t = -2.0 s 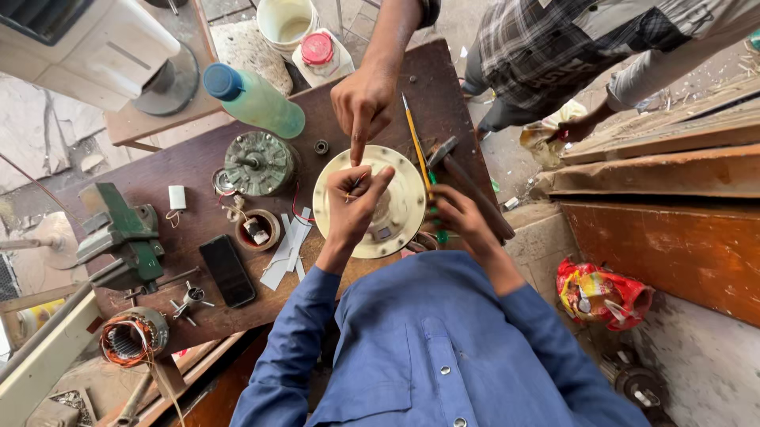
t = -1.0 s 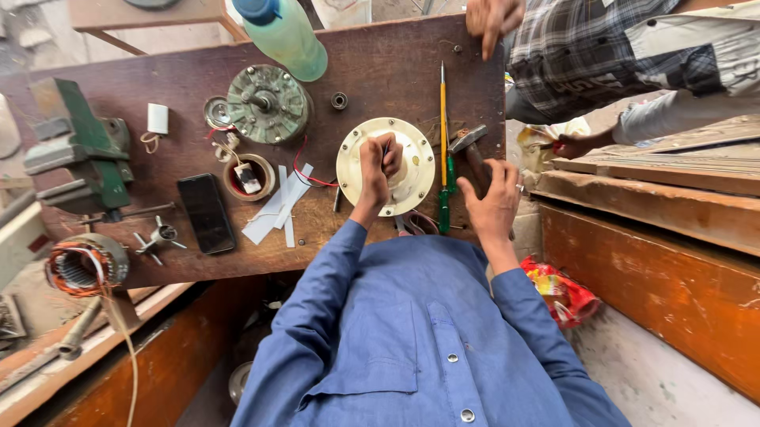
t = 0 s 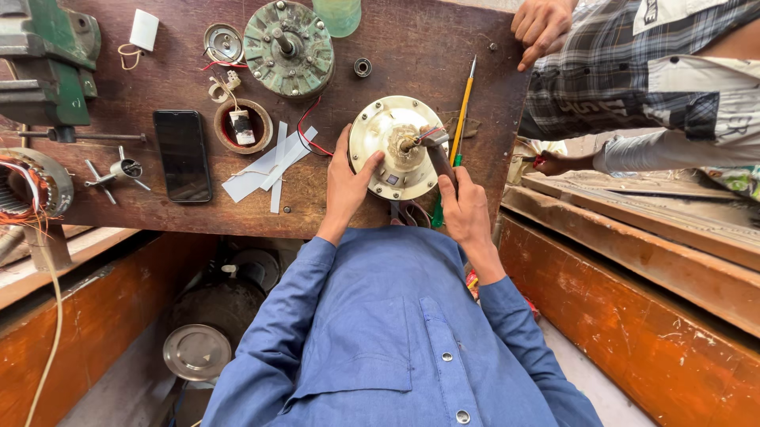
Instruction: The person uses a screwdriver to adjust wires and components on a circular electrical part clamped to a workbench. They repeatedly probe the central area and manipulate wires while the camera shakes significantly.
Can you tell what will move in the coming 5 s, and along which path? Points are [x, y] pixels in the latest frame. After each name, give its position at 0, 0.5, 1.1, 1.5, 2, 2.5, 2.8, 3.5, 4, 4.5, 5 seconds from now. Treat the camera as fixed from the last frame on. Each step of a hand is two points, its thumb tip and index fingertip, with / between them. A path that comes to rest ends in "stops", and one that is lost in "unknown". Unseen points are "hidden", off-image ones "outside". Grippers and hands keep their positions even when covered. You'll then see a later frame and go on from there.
cream round fan motor: [398, 147] [398, 146] [397, 147] [399, 142] [401, 147] [409, 145] [401, 147] [410, 130] [409, 130] [414, 131] [403, 121]
hammer with dark handle: [442, 160] [441, 156] [454, 164] [444, 172] [431, 186] [438, 191] [454, 188] [427, 174] [420, 170] [415, 162] [452, 172]
left hand: [379, 153]/[350, 123] [380, 153]/[351, 121] [367, 147]/[351, 127] [360, 149]/[351, 138] [374, 180]/[356, 161] [374, 141]/[363, 141] [362, 126]/[353, 135] [371, 145]/[362, 152] [373, 153]/[363, 153] [387, 167]/[369, 169] [361, 130]/[351, 129]
right hand: [441, 176]/[444, 182] [442, 172]/[447, 176] [453, 179]/[452, 190] [446, 190]/[449, 189] [434, 204]/[441, 203] [442, 207]/[448, 206] [451, 201]/[453, 199] [431, 188]/[437, 192] [424, 185]/[432, 189] [420, 176]/[426, 180] [451, 186]/[448, 198]

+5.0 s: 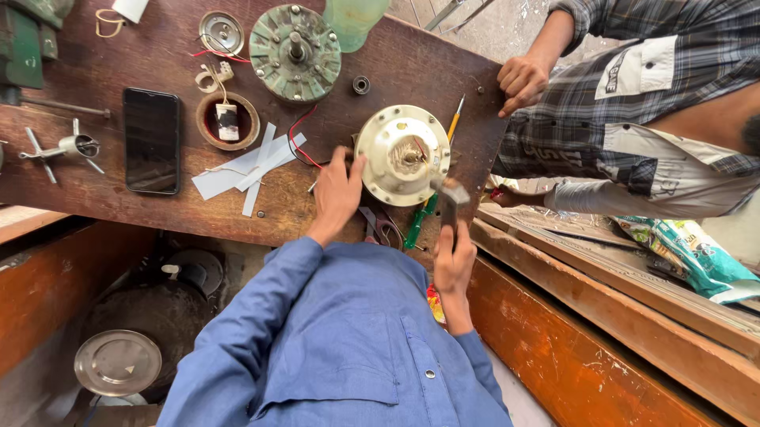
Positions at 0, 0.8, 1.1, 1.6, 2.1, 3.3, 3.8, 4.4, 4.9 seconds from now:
cream round fan motor: [403, 155] [410, 159] [405, 166] [408, 175] [410, 156] [386, 158] [411, 157] [417, 165] [418, 168]
hammer with dark handle: [450, 211] [473, 212] [479, 217] [479, 217] [479, 217] [479, 217] [479, 217] [467, 203] [472, 204]
left hand: [362, 159]/[350, 156] [459, 167]/[429, 171] [445, 167]/[412, 173] [457, 171]/[426, 170] [449, 144]/[407, 145] [435, 156]/[397, 155] [445, 157]/[403, 154] [448, 162]/[420, 168] [443, 169]/[436, 162]
right hand: [445, 223]/[439, 234] [460, 219]/[475, 219] [460, 207]/[475, 200] [435, 198]/[425, 190] [440, 277]/[436, 293] [491, 289]/[463, 288] [468, 268]/[459, 286] [448, 222]/[470, 216] [464, 218]/[474, 219]

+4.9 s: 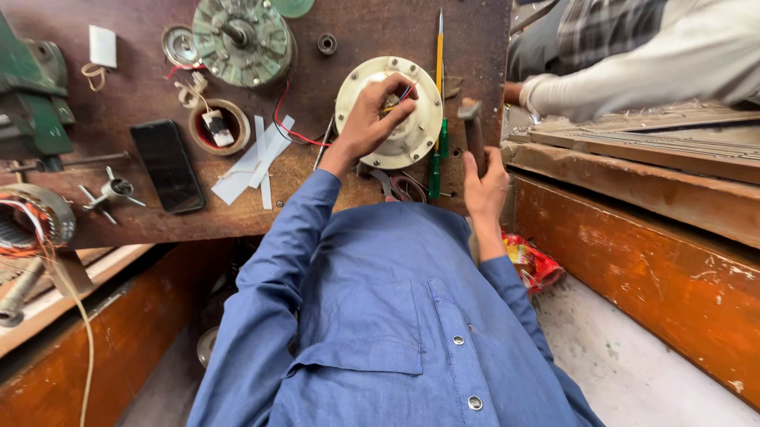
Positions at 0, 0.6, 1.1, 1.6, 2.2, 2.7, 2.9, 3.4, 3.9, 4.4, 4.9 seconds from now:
long yellow screwdriver with green handle: [438, 101] [438, 101] [456, 149] [465, 193] [459, 192] [477, 146] [468, 143] [424, 186] [480, 162] [480, 161] [503, 119]
left hand: [413, 105]/[408, 100] [417, 117]/[382, 79] [420, 120]/[388, 73] [415, 118]/[388, 75] [415, 118]/[392, 75] [415, 121]/[389, 75] [414, 130]/[389, 80] [416, 125]/[383, 77] [421, 124]/[384, 77] [423, 125]/[387, 78] unknown
right hand: [468, 154]/[480, 152] [447, 156]/[460, 152] [487, 208]/[493, 191] [531, 254]/[536, 231] [534, 256]/[538, 231] [599, 186]/[568, 154] [590, 170]/[557, 139] [534, 226]/[509, 197] [590, 213]/[570, 185] [588, 211]/[570, 180] [613, 121]/[587, 106]

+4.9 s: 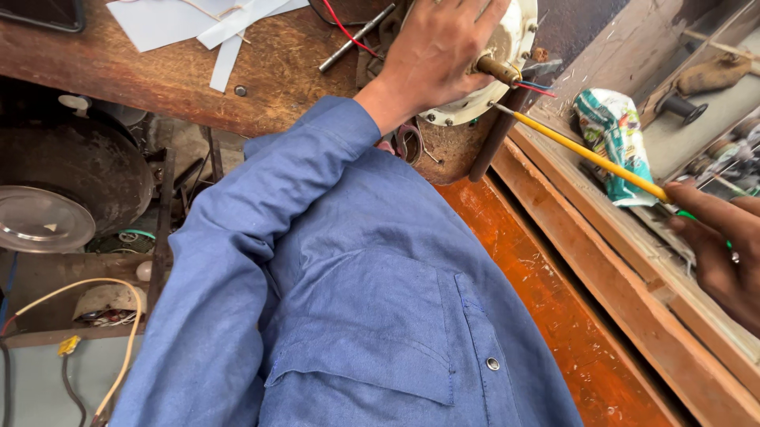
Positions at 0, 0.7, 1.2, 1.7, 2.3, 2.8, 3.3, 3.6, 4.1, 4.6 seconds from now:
cream round fan motor: [474, 55] [474, 51] [469, 59] [466, 67] [468, 41] [474, 49] [466, 46] [461, 44] [450, 43] [448, 44]
long yellow screwdriver with green handle: [600, 161] [560, 199] [561, 192] [554, 189] [532, 197] [515, 214] [524, 225] [532, 223] [516, 216] [539, 189]
right hand: [677, 228]/[667, 198] [607, 272]/[614, 240] [610, 274]/[616, 249] [604, 270]/[619, 240] [575, 255]/[579, 252] [550, 260]/[530, 274] [536, 289]/[516, 288] [541, 284]/[535, 276] [536, 274]/[548, 261] [579, 257]/[590, 240]

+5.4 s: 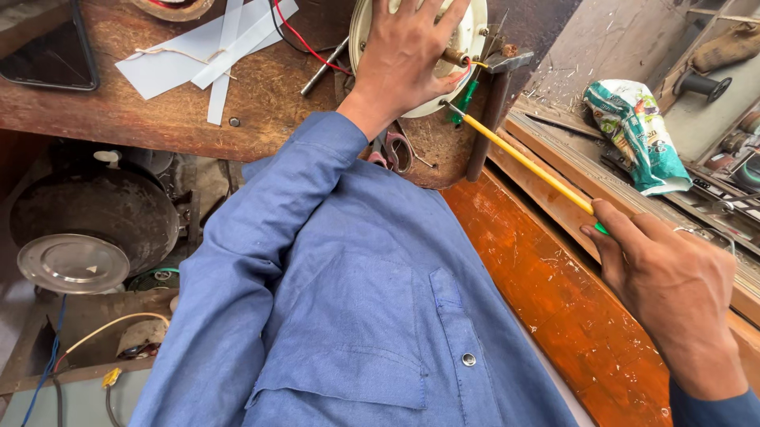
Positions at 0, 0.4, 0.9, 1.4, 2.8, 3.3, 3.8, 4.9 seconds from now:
cream round fan motor: [419, 47] [414, 48] [414, 47] [416, 48] [416, 28] [418, 25] [418, 41] [427, 23]
long yellow screwdriver with green handle: [531, 168] [535, 162] [531, 163] [529, 166] [517, 173] [523, 169] [519, 172] [511, 178]
left hand: [459, 74]/outside [456, 77]/outside [461, 74]/outside [460, 73]/outside [442, 45]/[462, 10] [441, 66]/outside [450, 81]/outside [443, 43]/[465, 7]
right hand: [590, 233]/[597, 209] [591, 211]/[599, 186] [593, 230]/[605, 206] [587, 232]/[600, 210] [565, 217]/[599, 221] [572, 219]/[598, 217] [571, 236]/[599, 220] [547, 219]/[570, 237]

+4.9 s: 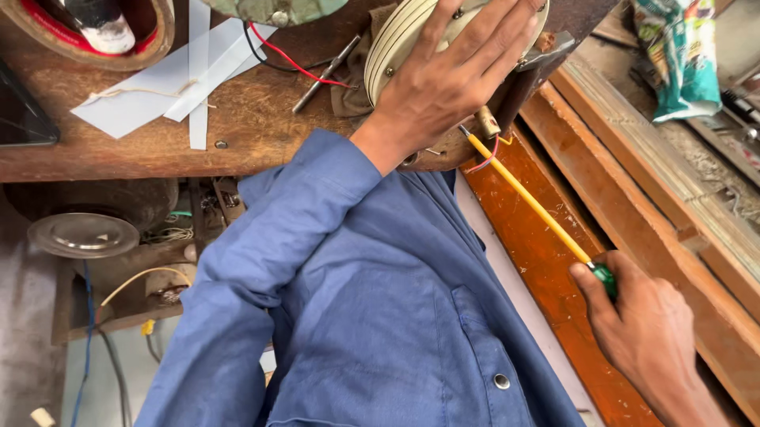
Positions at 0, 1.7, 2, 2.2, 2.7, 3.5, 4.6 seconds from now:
cream round fan motor: [455, 50] [441, 61] [463, 106] [496, 150] stops
long yellow screwdriver with green handle: [536, 206] [521, 211] [531, 246] [545, 259] [560, 327] [568, 333] [545, 227]
left hand: [473, 69]/[506, 29] [475, 93]/[499, 18] [509, 111]/[513, 73] [520, 275]/[541, 255] [567, 377]/[581, 379] [577, 391]/[580, 377] [510, 107]/[481, 22]
right hand: [571, 267]/[591, 276] [552, 278]/[563, 284] [553, 308]/[558, 304] [549, 317]/[550, 306] [541, 320]/[538, 304] [543, 309]/[555, 302] [536, 277]/[538, 271]

